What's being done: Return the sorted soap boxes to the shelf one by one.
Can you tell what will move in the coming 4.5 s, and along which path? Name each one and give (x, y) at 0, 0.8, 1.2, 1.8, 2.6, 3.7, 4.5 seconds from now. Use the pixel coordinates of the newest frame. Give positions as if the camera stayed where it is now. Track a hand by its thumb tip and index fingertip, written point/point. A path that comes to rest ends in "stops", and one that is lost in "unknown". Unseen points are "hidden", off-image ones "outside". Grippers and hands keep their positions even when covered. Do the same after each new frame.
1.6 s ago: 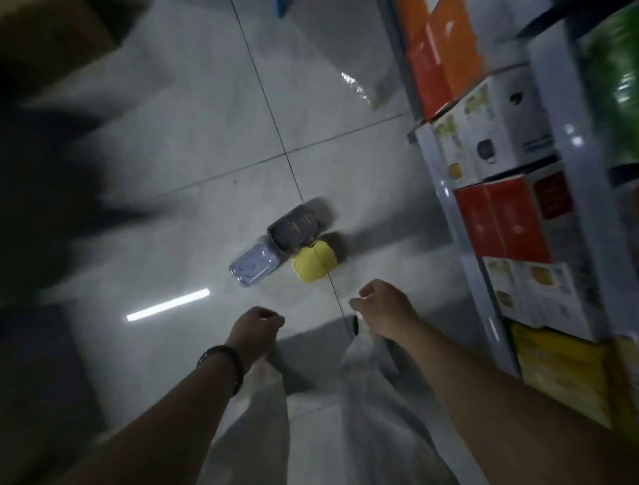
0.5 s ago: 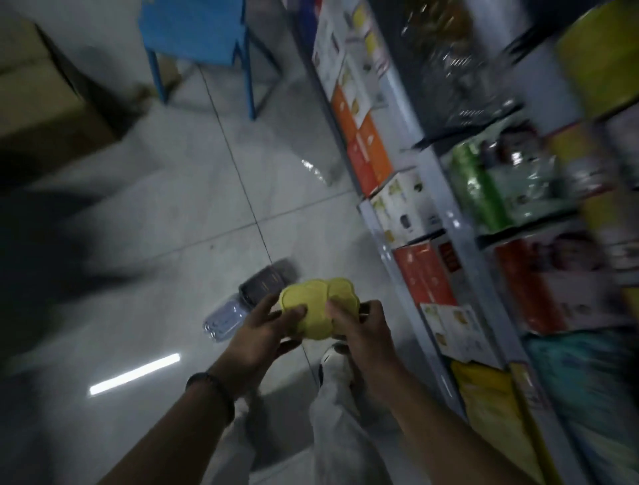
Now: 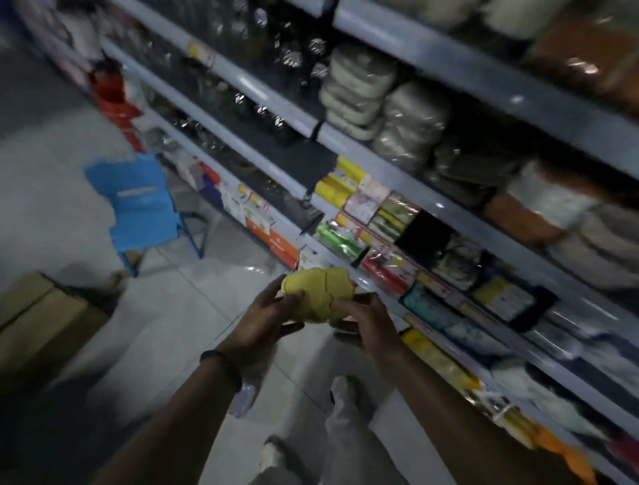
yellow and green flower-shaped soap box stack: (318, 294) outside outside outside outside stops
left hand: (304, 294)/(302, 276) outside outside outside (580, 345)/(564, 340) (199, 439)/(202, 439) (232, 399)/(225, 401)
right hand: (334, 304)/(344, 302) outside outside outside (589, 346)/(578, 346) (263, 369)/(274, 374) (236, 391)/(243, 396)

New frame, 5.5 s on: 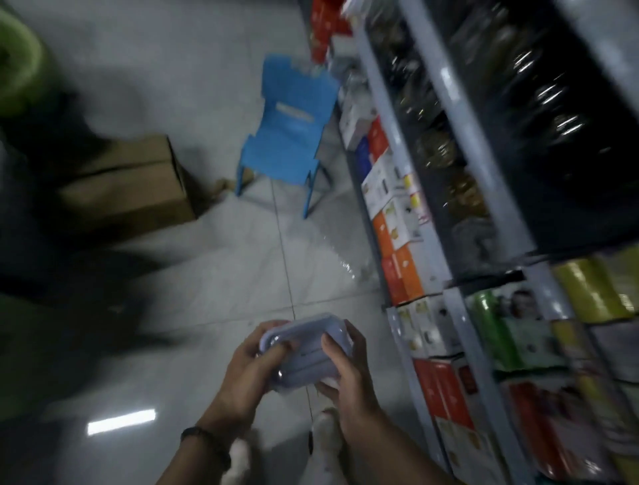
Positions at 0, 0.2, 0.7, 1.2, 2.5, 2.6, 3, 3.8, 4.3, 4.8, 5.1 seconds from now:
pale blue soap box stack: (305, 351) (374, 351) hidden hidden hidden hidden hidden hidden hidden hidden hidden
left hand: (295, 345)/(299, 336) (360, 334)/(382, 332) unknown
right hand: (319, 338)/(330, 324) (418, 358)/(408, 327) unknown

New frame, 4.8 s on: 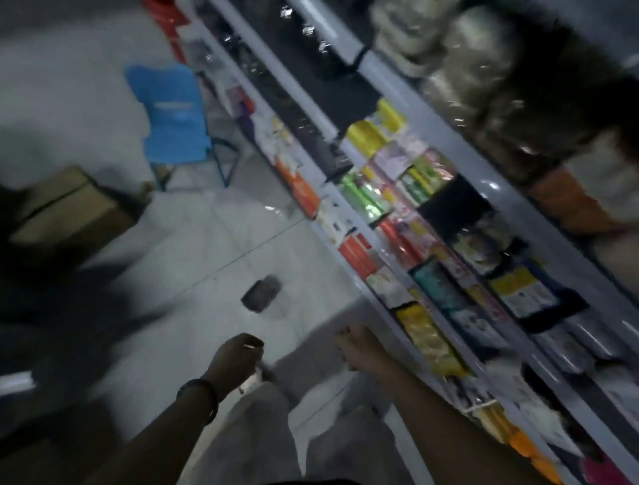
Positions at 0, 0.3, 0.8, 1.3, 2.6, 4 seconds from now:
dark translucent soap box stack: (260, 295) (260, 295) (260, 295) (259, 292) (602, 399) outside
left hand: (258, 357)/(262, 352) (217, 345)/(221, 344) (250, 309)/(247, 314) (250, 291)/(253, 292) (627, 403)/(587, 348) outside
right hand: (335, 337)/(335, 343) (271, 309)/(276, 313) (264, 296)/(271, 291) (262, 290)/(266, 293) outside/(619, 430) outside

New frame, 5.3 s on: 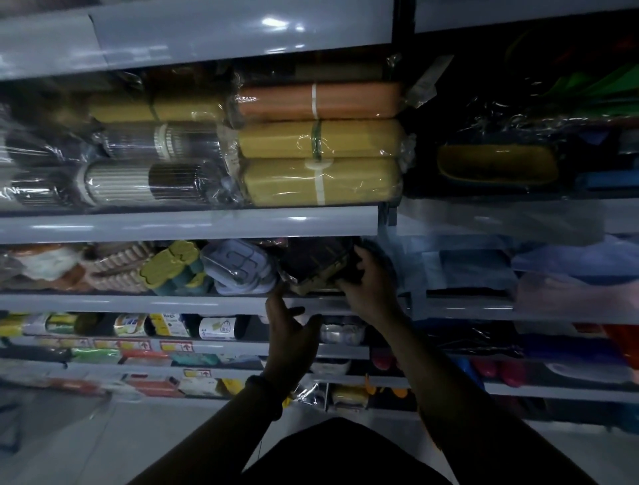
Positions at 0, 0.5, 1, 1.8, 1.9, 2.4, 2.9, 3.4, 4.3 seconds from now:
left hand: (321, 315)/(298, 281) (314, 291)/(302, 258) (320, 293)/(303, 259) (320, 303)/(303, 264) (316, 305)/(302, 267) (240, 310)/(213, 290) (231, 304)/(211, 267) (231, 299)/(214, 275) (235, 297)/(214, 267)
right hand: (340, 274)/(349, 247) (334, 286)/(340, 266) (322, 289)/(336, 266) (330, 305)/(347, 275) (331, 302)/(348, 275) (244, 314)/(248, 286) (236, 317)/(242, 279) (234, 312)/(252, 272) (225, 304)/(256, 269)

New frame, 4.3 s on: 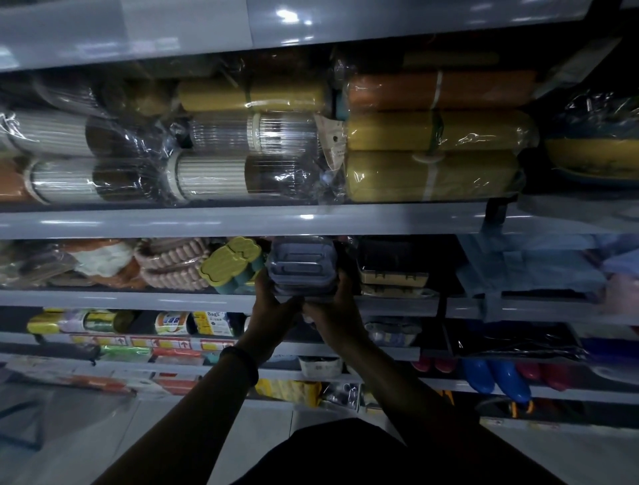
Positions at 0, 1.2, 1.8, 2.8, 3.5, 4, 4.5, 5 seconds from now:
yellow and green flower-shaped soap box stack: (232, 265) (232, 265) (232, 265) (234, 264) (231, 265) (234, 265) (245, 265) (243, 265)
left hand: (306, 296)/(280, 265) (315, 296)/(295, 260) (295, 307)/(274, 270) (234, 321)/(213, 285) (224, 301)/(211, 268) (230, 300)/(215, 274) (239, 301)/(226, 273) (249, 297)/(231, 266)
right hand: (300, 303)/(326, 267) (309, 301)/(348, 261) (306, 307)/(337, 278) (234, 291)/(251, 262) (222, 303)/(252, 270) (225, 310)/(258, 274) (236, 311)/(266, 270) (225, 304)/(260, 261)

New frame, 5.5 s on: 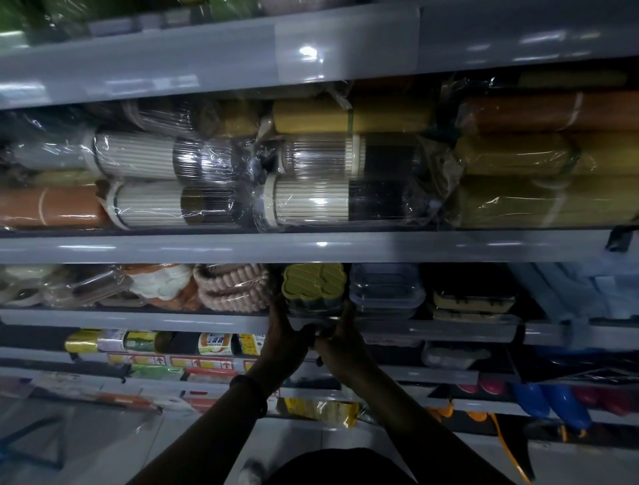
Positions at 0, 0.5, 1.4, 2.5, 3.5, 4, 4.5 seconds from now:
left hand: (321, 328)/(296, 290) (303, 325)/(285, 298) (219, 309)/(212, 275) (228, 306)/(201, 271) (240, 319)/(207, 284) (233, 315)/(216, 286) (138, 325)/(121, 296)
right hand: (305, 332)/(334, 289) (307, 342)/(337, 301) (228, 309)/(234, 261) (223, 319)/(249, 271) (221, 321)/(259, 271) (235, 327)/(268, 291) (144, 305)/(158, 283)

